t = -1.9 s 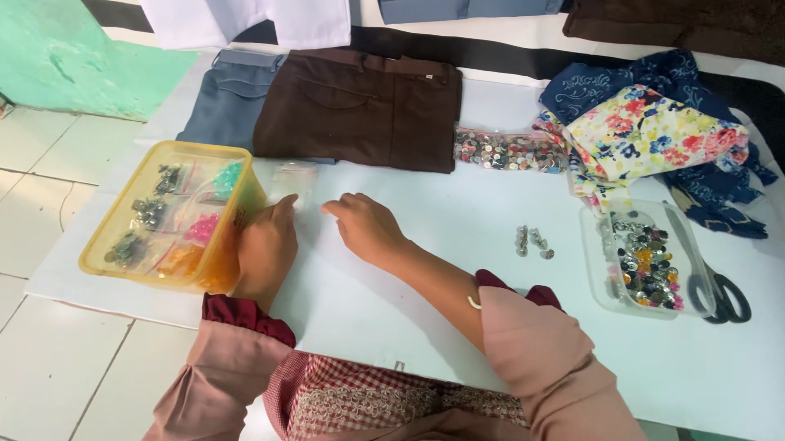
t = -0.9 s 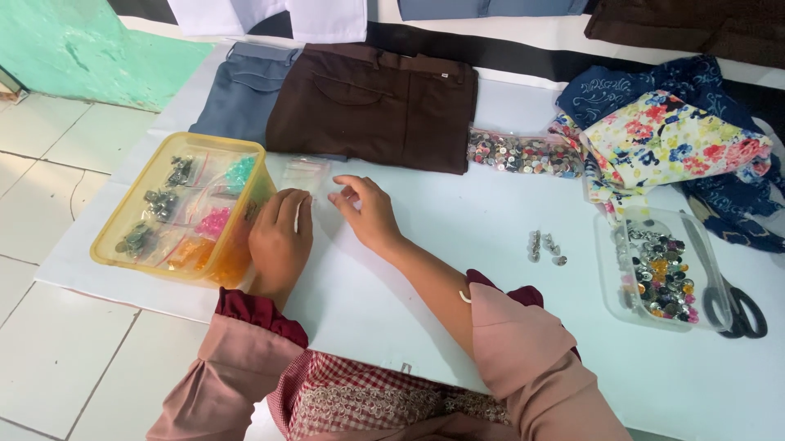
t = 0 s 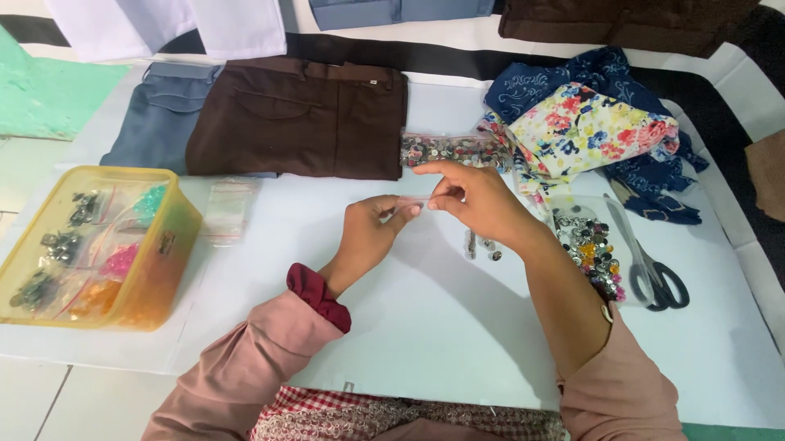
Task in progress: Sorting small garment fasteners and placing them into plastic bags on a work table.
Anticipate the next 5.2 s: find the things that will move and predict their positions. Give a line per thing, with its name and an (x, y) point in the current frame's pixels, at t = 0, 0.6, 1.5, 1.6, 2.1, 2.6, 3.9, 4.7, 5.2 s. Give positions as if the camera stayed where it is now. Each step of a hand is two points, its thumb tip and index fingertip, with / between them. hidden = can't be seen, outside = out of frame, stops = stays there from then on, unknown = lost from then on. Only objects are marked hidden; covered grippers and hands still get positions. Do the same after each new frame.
small clear zip bag: (406, 207) (426, 207) (431, 219) (425, 219) stops
silver button: (470, 245) (470, 245) (470, 245) (470, 245) (470, 245) (470, 245) (436, 199) hidden hidden
silver button: (471, 235) (471, 235) (471, 235) (471, 235) (471, 235) (471, 235) (471, 235) (456, 238) (455, 194)
left hand: (419, 211)/(417, 204) (425, 213)/(417, 214) (451, 230)/(436, 197) (449, 225)/(432, 200) (443, 222)/(432, 202) (445, 226)/(433, 207) (443, 224)/(430, 194) stops
right hand: (434, 204)/(416, 172) (437, 202)/(436, 202) (444, 214)/(436, 211) (444, 209)/(437, 206) (449, 203)/(438, 198) (483, 238)/(467, 232) (448, 204)/(442, 196) (469, 250)/(458, 244) (462, 194)/(457, 187)

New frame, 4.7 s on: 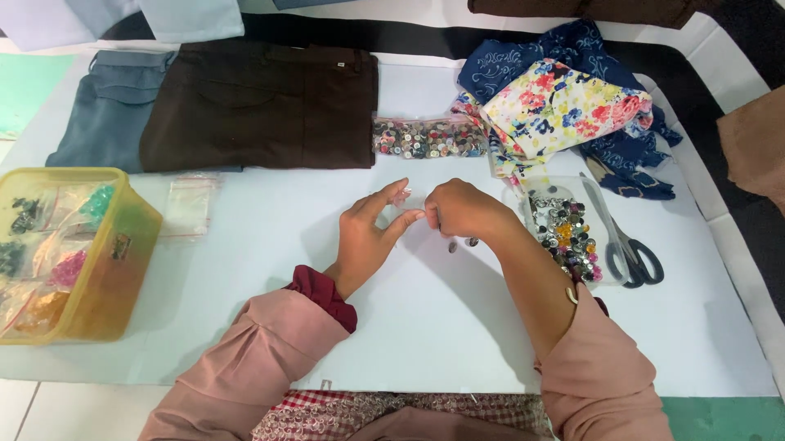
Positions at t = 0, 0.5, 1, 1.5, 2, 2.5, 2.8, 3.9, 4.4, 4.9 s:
small clear zip bag: (399, 206) (398, 206) (405, 208) (405, 209) (403, 210) (405, 210) (406, 214) (402, 217) (406, 220) (405, 223)
silver button: (435, 225) (431, 179) (416, 201) hidden hidden hidden hidden hidden hidden hidden
silver button: (465, 228) (465, 228) (465, 228) (466, 232) (449, 197) (412, 200) hidden hidden hidden hidden
silver button: (451, 246) (451, 246) (451, 246) (451, 246) (451, 246) (451, 246) (451, 246) (443, 217) (410, 201) hidden
left hand: (420, 215)/(405, 183) (418, 213)/(404, 180) (418, 215)/(407, 181) (420, 214)/(412, 176) (423, 217)/(413, 175) (423, 217)/(412, 179) (410, 208)/(412, 175) (391, 201)/(401, 169) (402, 204)/(411, 172) (395, 200)/(409, 176)
right hand: (449, 237)/(438, 231) (438, 180)/(432, 173) (431, 193)/(428, 182) (472, 239)/(462, 228) (450, 198)/(447, 195) (420, 197)/(418, 194) (485, 249)/(472, 238) (442, 220)/(440, 212) (410, 196)/(408, 194) (411, 203)/(419, 201)

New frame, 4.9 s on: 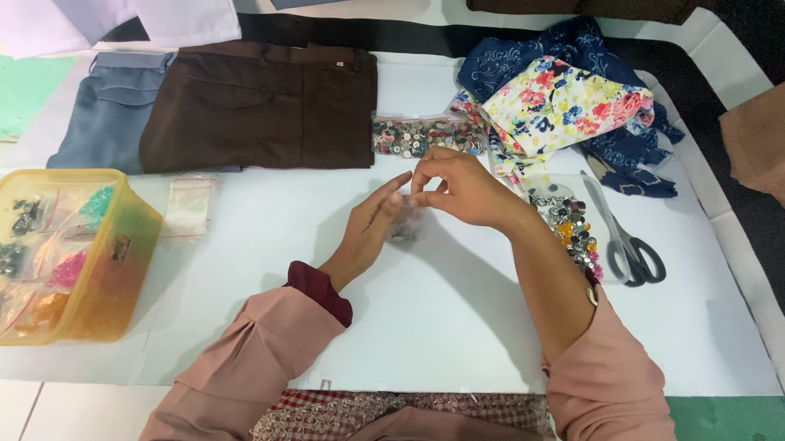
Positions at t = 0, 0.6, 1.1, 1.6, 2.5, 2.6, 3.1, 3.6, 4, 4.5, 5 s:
small clear zip bag: (404, 220) (398, 205) (340, 223) (129, 284) outside (2, 230) (26, 220) (26, 220) hidden hidden hidden
left hand: (394, 197)/(408, 173) (408, 208)/(403, 182) (337, 248)/(335, 235) (141, 285)/(116, 275) outside outside outside (252, 181)/(260, 169) (484, 223)/(491, 216) (541, 216)/(538, 219) (538, 219)/(537, 223)
right hand: (410, 200)/(418, 198) (404, 191)/(408, 170) (351, 202)/(353, 195) (155, 283)/(151, 265) (16, 201)/(7, 221) (37, 213)/(33, 227) (65, 176)/(46, 197) (397, 165)/(387, 158) (587, 188)/(579, 176) (583, 213)/(576, 206) (582, 217)/(575, 216)

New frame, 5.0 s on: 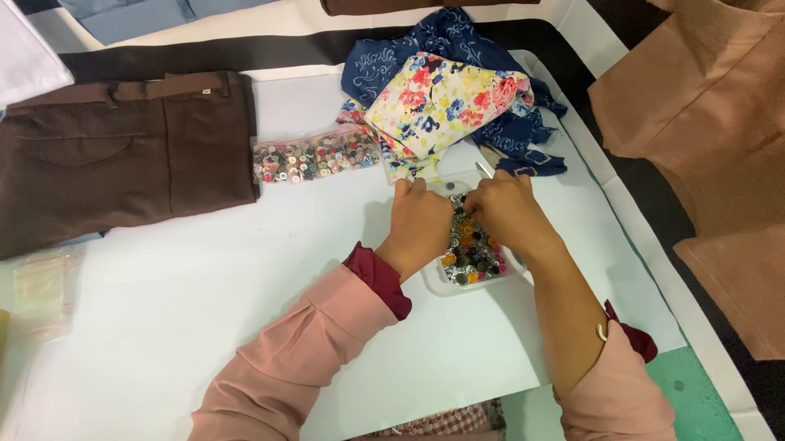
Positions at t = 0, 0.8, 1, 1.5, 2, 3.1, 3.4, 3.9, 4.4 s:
black button: hidden hidden hidden hidden hidden hidden (454, 218) (352, 252) (339, 268)
black button: hidden hidden hidden hidden hidden hidden (456, 205) (378, 246) (350, 268)
left hand: (435, 225)/(433, 229) (442, 208)/(453, 200) (437, 208)/(449, 204) (439, 211)/(437, 211) (441, 220)/(444, 220) (453, 238)/(453, 229) (450, 223)/(447, 216) (352, 257)/(349, 252) (336, 278)/(338, 266)
right hand: (477, 214)/(470, 213) (477, 208)/(469, 212) (483, 197)/(475, 198) (475, 201)/(468, 201) (473, 212)/(472, 212) (472, 233)/(467, 225) (469, 211)/(462, 205) (380, 251)/(378, 251) (354, 269)/(358, 273)

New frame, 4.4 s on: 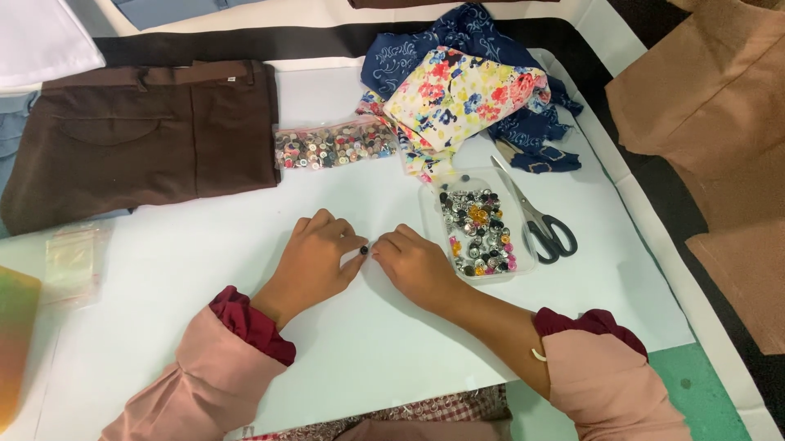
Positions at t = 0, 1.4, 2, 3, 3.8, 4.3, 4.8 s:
black button: hidden hidden (482, 196) (387, 241) (372, 246) hidden hidden
left hand: (360, 260)/(361, 249) (451, 215)/(455, 216) (454, 214)/(456, 217) (350, 252)/(359, 245) (356, 257)/(361, 250) (383, 243)/(392, 232) (478, 221)/(485, 219)
right hand: (378, 251)/(381, 255) (493, 230)/(486, 231) (493, 200)/(493, 198) (390, 242)/(396, 243) (387, 247)/(379, 246) (469, 223)/(462, 220) (511, 211)/(513, 210)

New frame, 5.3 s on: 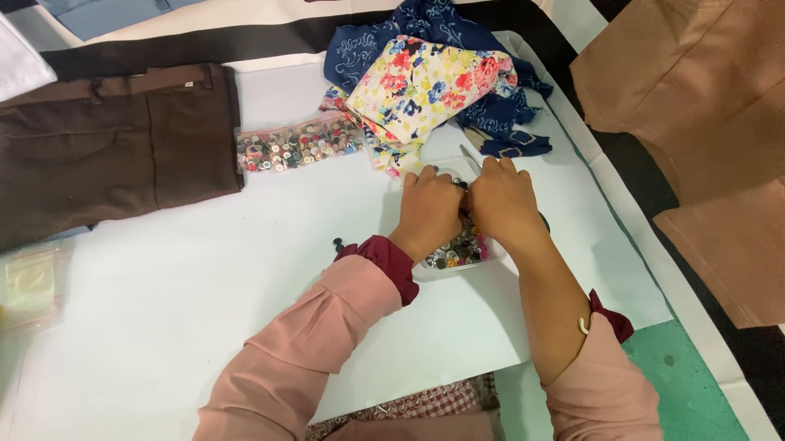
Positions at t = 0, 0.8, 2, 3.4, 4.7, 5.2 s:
black button: hidden hidden (324, 245) hidden (331, 260) hidden
black button: hidden hidden hidden hidden (343, 230) (337, 267)
black button: hidden hidden hidden hidden (382, 213) (350, 261)
left hand: (448, 209)/(453, 208) (454, 208)/(457, 210) (322, 251)/(330, 241) (421, 202)/(427, 205) (344, 234)/(341, 229) (336, 273)/(330, 268)
right hand: (481, 203)/(483, 196) (483, 196)/(482, 199) (366, 231)/(361, 233) (444, 182)/(444, 178) (377, 210)/(390, 214) (355, 260)/(366, 267)

